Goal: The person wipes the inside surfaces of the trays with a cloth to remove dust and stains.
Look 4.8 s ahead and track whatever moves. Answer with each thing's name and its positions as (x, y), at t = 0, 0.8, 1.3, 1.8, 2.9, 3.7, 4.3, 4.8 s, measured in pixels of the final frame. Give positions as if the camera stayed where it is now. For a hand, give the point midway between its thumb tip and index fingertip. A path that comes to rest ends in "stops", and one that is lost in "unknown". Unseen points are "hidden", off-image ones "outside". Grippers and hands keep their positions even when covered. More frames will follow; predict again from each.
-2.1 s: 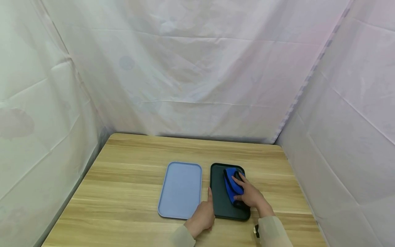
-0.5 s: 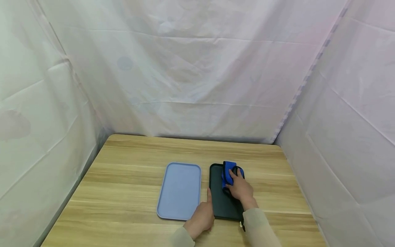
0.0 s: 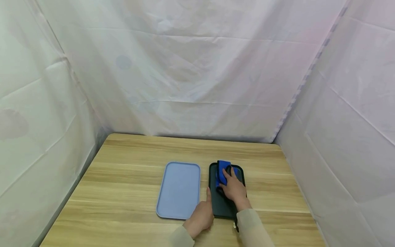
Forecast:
blue cloth with black trim: (225, 176) (218, 177) (217, 179) (218, 182) (218, 190) (219, 195) (224, 196) (229, 196)
right hand: (221, 178) (215, 179) (215, 182) (214, 185) (214, 195) (217, 200) (223, 202) (229, 204)

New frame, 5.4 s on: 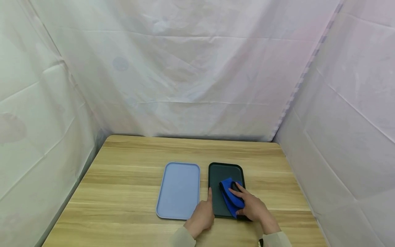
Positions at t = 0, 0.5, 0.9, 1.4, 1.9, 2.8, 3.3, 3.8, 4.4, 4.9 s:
blue cloth with black trim: (233, 196) (232, 195) (233, 192) (233, 188) (233, 183) (231, 178) (230, 176) (226, 176) (219, 176) (217, 177)
right hand: (232, 203) (233, 199) (233, 196) (232, 191) (232, 185) (229, 179) (227, 178) (223, 178) (216, 178) (215, 180)

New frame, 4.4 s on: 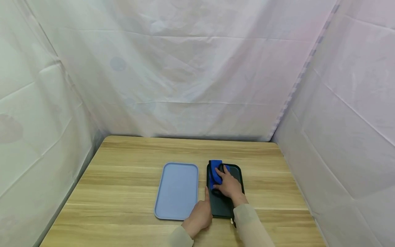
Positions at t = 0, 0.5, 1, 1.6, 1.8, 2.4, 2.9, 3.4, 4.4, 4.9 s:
blue cloth with black trim: (217, 176) (215, 177) (215, 179) (216, 185) (216, 188) (216, 191) (219, 194) (222, 195) (230, 194) (230, 189)
right hand: (214, 178) (213, 180) (212, 184) (212, 190) (212, 192) (213, 198) (217, 200) (222, 203) (230, 198) (229, 191)

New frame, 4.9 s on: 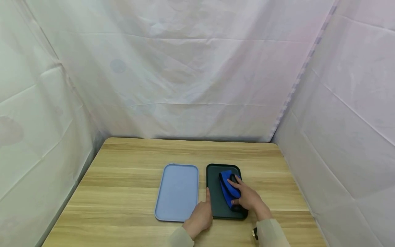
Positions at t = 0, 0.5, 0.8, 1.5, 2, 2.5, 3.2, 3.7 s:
blue cloth with black trim: (230, 189) (230, 184) (229, 182) (228, 179) (228, 178) (232, 176) (248, 177) (255, 180)
right hand: (229, 192) (229, 187) (228, 185) (226, 180) (226, 179) (232, 176) (249, 175) (257, 181)

